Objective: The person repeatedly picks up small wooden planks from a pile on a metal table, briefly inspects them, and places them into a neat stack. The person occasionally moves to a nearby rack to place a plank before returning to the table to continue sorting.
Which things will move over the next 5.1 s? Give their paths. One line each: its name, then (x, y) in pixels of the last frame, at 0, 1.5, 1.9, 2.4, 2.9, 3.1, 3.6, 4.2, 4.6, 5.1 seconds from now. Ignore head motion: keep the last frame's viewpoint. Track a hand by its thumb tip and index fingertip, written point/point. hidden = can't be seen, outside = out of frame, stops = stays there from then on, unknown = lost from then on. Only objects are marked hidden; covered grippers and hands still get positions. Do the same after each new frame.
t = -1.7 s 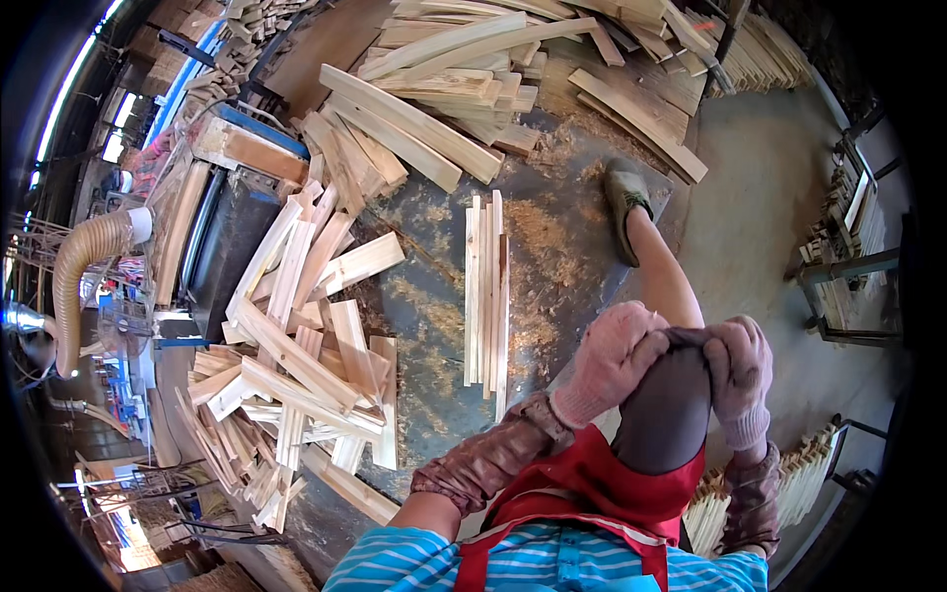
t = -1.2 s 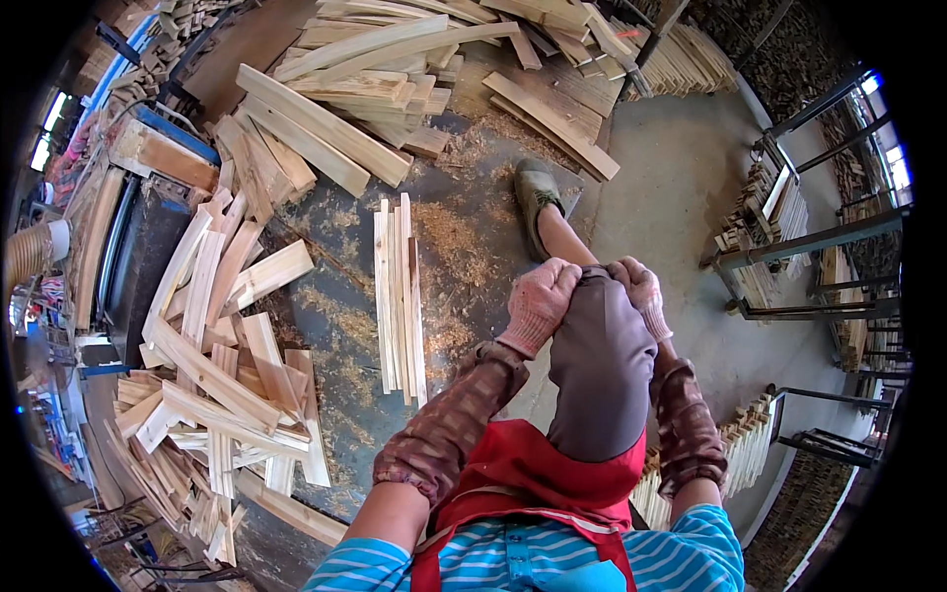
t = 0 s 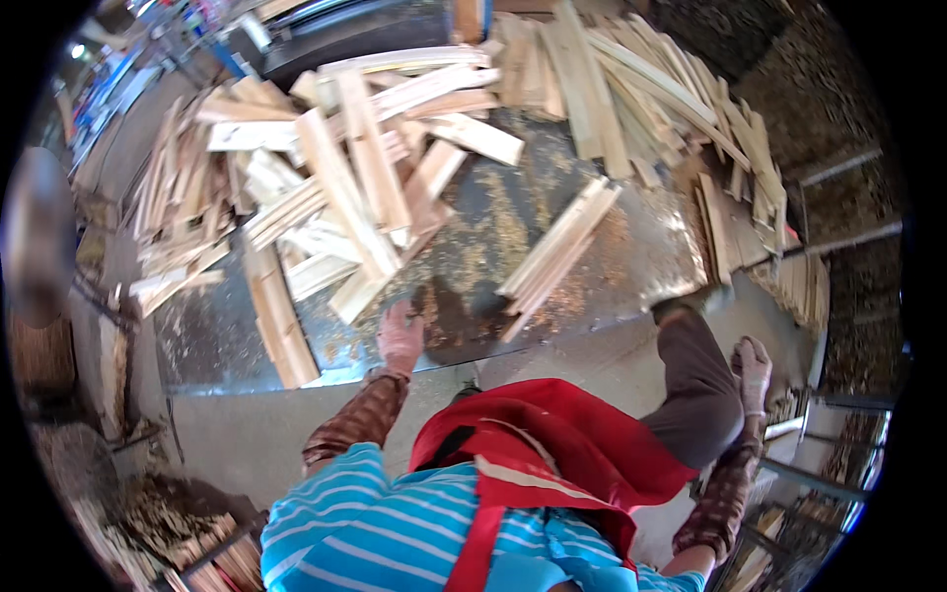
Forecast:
pale wooden plank: (343, 192) (317, 200) (329, 191) (556, 253) (570, 256) (569, 256) hidden hidden hidden hidden
knotty wooden plank: (370, 148) (360, 152) (372, 171) (606, 234) (590, 256) (592, 257) hidden hidden hidden hidden
whitish wooden plank: (259, 136) (259, 136) (259, 136) (259, 136) (259, 136) (259, 136) (267, 157) (226, 185) (253, 159) (312, 190)
pale yellowish wooden plank: (407, 61) (407, 61) (407, 61) (407, 61) (407, 61) (407, 61) (407, 61) (395, 72) (373, 95) (365, 194)
left hand: (418, 321)/(404, 303) (328, 264)/(338, 254) (372, 275)/(386, 274) (542, 275)/(533, 254) (562, 317)/(541, 292) (522, 281)/(513, 277) (293, 135)/(304, 137) (235, 233)/(261, 217) (298, 193)/(285, 183) (331, 263)/(314, 234)
right hand: (744, 342)/(739, 339) (350, 186)/(371, 169) (377, 219)/(387, 189) (581, 276)/(586, 265) (590, 271)/(595, 266) (590, 274)/(600, 267) (377, 175)/(386, 150) (415, 75)/(411, 56) (362, 108)/(383, 111) (348, 216)/(360, 198)

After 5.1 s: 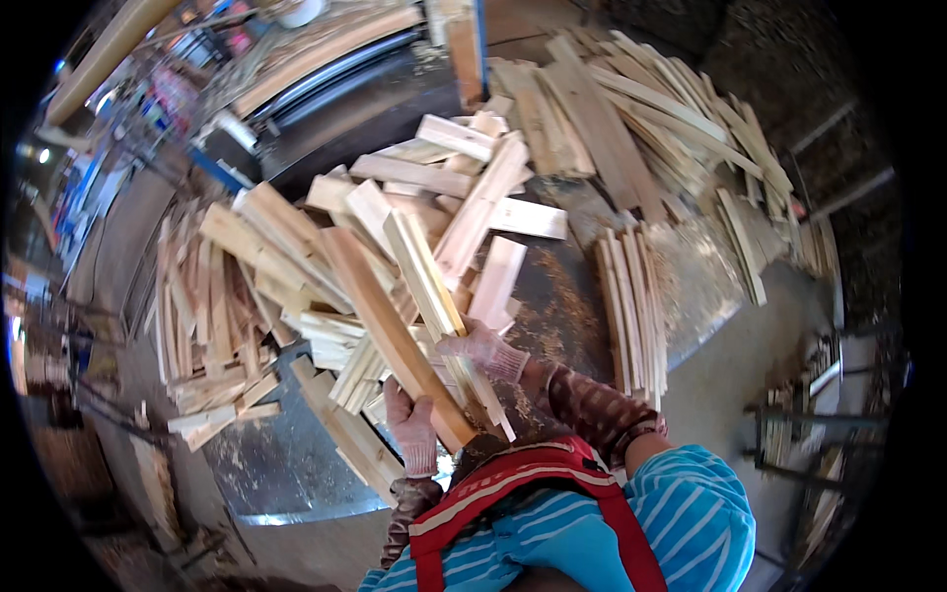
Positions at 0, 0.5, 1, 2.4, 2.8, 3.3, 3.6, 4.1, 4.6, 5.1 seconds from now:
whitish wooden plank: (392, 333) (628, 304) (658, 327) hidden hidden hidden hidden hidden hidden hidden
pale yellowish wooden plank: (444, 318) (643, 315) (665, 320) hidden hidden hidden hidden hidden hidden hidden
wide plank with dark knots: (296, 237) (296, 237) (295, 236) (454, 248) (464, 281) (467, 285) (473, 285) (473, 284) (484, 280) (556, 303)
tan wooden plank: hidden hidden hidden (466, 216) (522, 264) (504, 285) (526, 277) (517, 285) (495, 269) (682, 308)
left hand: (428, 398)/(396, 368) (582, 388)/(582, 359) (370, 272)/(329, 268) (498, 289)/(437, 249) (457, 331)/(482, 316) (489, 327)/(503, 317) (486, 326)/(501, 314) (454, 320)/(487, 311) (470, 313)/(495, 309) (541, 342)/(539, 336)
right hand: (436, 348)/(433, 318) (633, 346)/(629, 340) (667, 339)/(665, 344) (474, 264)/(463, 264) (539, 298)/(522, 306) (518, 348)/(515, 320) (540, 329)/(529, 314) (526, 316)/(516, 299) (493, 317)/(509, 287) (678, 344)/(685, 320)

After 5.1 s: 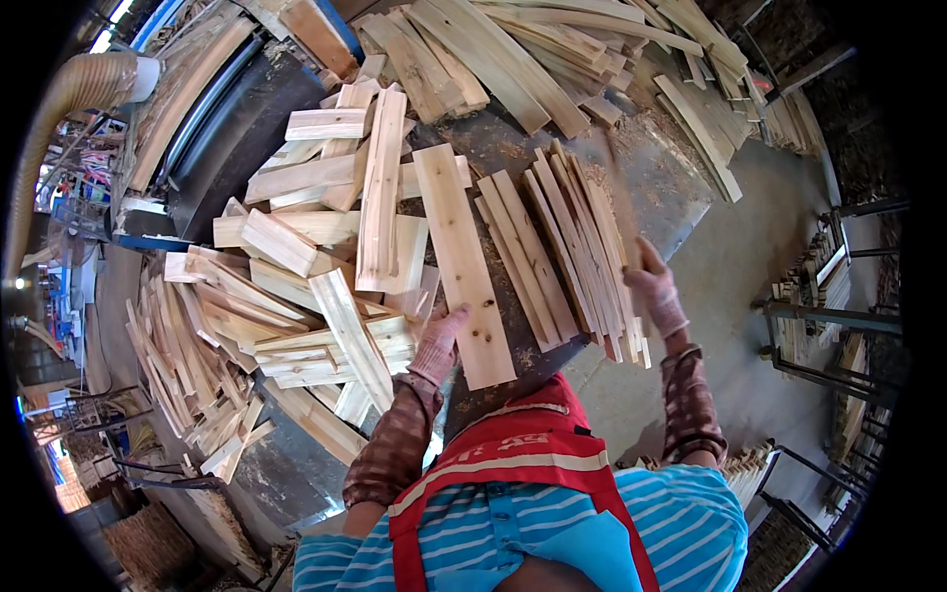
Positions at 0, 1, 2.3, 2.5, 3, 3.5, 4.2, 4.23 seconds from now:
wide plank with dark knots: (463, 263) (533, 243) (639, 212) stops
pale streaked wooden plank: (352, 337) (352, 337) (350, 355) (356, 358) (350, 275) (293, 278) (366, 271) (367, 273)
pinkish wooden plank: hidden hidden (238, 319) (238, 319) (250, 322) (230, 337) (368, 271) (368, 271)
left hand: (465, 306)/(465, 297) (545, 297)/(541, 284) (506, 368)/(494, 373) (401, 395)/(402, 379) (218, 314)/(208, 329) (262, 378)/(270, 356) (250, 277)/(227, 291) (248, 276)/(228, 289)
right hand: (628, 273)/(636, 239) (578, 265)/(592, 229) (369, 313)/(340, 312) (364, 314)/(345, 309) (413, 279)/(417, 294) (341, 289)/(343, 293) (408, 311)/(404, 297) (405, 314)/(402, 300)

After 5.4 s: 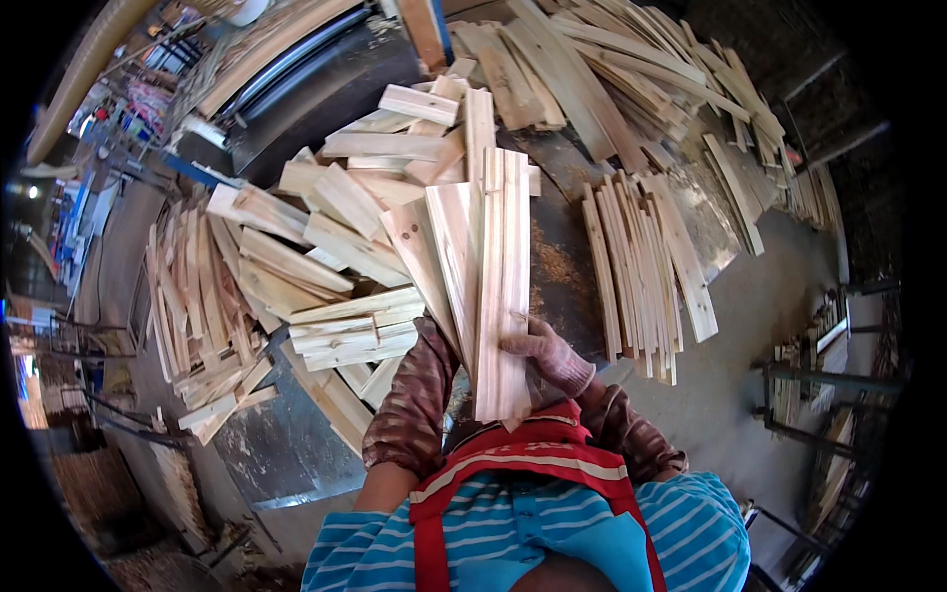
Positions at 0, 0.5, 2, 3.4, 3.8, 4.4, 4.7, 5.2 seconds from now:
pale streaked wooden plank: (503, 281) (546, 284) (593, 243) hidden hidden hidden hidden hidden
pinkish wooden plank: (457, 269) (525, 280) (576, 244) hidden hidden hidden hidden hidden
knotty wooden plank: (422, 269) (513, 265) (581, 227) hidden hidden hidden hidden hidden
long pale pinkish plank: (479, 145) (479, 145) (479, 145) (445, 206) (481, 237) (515, 208) (640, 258) (768, 421)
left hand: (432, 224)/(463, 214) (518, 308)/(522, 299) (597, 273)/(591, 267) (441, 265)/(471, 251) (474, 277)/(478, 273) (500, 295)/(502, 282) (573, 346)/(584, 317) (694, 442)/(708, 430)
right hand: (503, 343)/(494, 322) (542, 339)/(550, 311) (586, 307)/(609, 271) (590, 288)/(594, 284) (566, 293)/(562, 280) (501, 330)/(531, 297) (554, 379)/(606, 347) (688, 457)/(701, 451)

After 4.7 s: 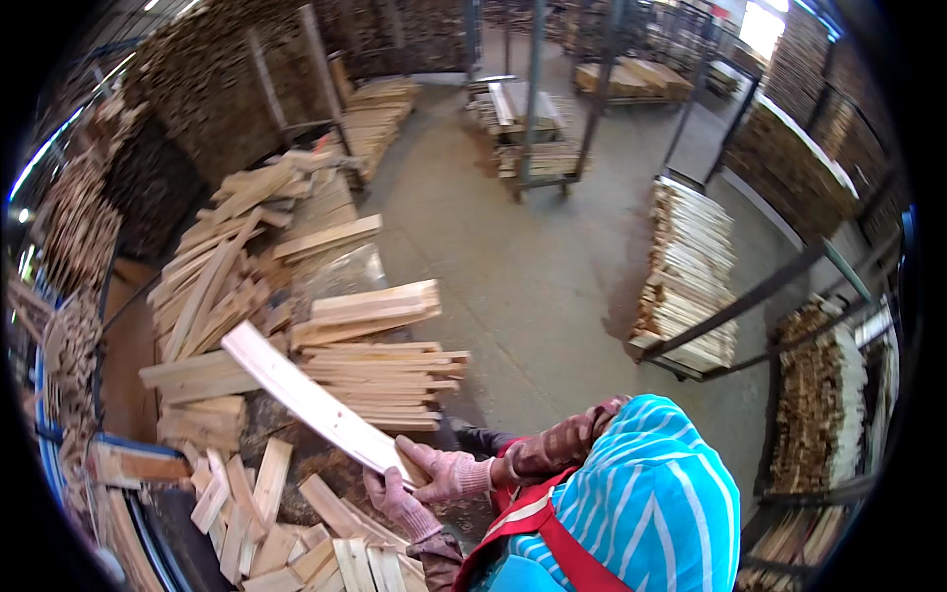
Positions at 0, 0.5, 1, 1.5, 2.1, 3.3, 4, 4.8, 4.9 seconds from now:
long pale pinkish plank: (318, 407) (506, 243) (613, 199) (634, 136) (648, 102) hidden hidden hidden hidden
left hand: (395, 473)/(375, 455) (530, 333)/(522, 313) (608, 227)/(607, 223) (630, 152)/(631, 156) (579, 147)/(581, 149) (583, 190)/(587, 192) (588, 301)/(580, 314) (533, 548)/(525, 547) (524, 558)/(517, 557)
right hand: (414, 499)/(406, 438) (533, 353)/(549, 314) (624, 235)/(618, 248) (643, 161)/(637, 166) (654, 116)/(657, 121) (585, 175)/(586, 179) (530, 285)/(528, 298) (449, 517)/(432, 517) (436, 525)/(418, 524)

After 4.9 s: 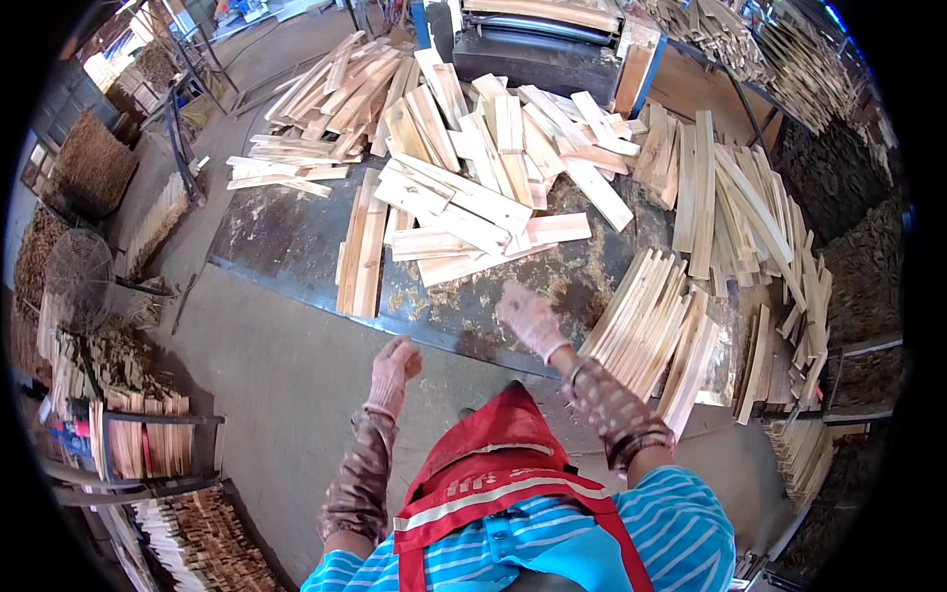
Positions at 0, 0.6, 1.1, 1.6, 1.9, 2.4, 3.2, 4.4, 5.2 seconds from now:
bunch of short pale planks: (432, 198) (433, 205) (424, 205) (407, 222) (394, 193) (448, 186) (593, 295) (579, 279) (582, 277)
small stack of wide planks: (690, 364) (690, 364) (690, 364) (690, 364) (690, 364) (690, 364) (690, 364) (691, 359) (710, 370)
left hand: (410, 345)/(413, 339) (418, 223)/(410, 229) (421, 210)/(426, 220) (402, 228)/(405, 230) (394, 228)/(396, 228) (425, 225)/(426, 219) (583, 315)/(584, 303) (567, 297)/(573, 293) (564, 291)/(573, 284)
right hand: (500, 308)/(506, 292) (515, 227)/(527, 218) (473, 250)/(478, 225) (428, 236)/(452, 233) (393, 238)/(412, 213) (439, 261)/(463, 237) (646, 392)/(656, 386) (665, 399)/(697, 389) (698, 402)/(713, 411)

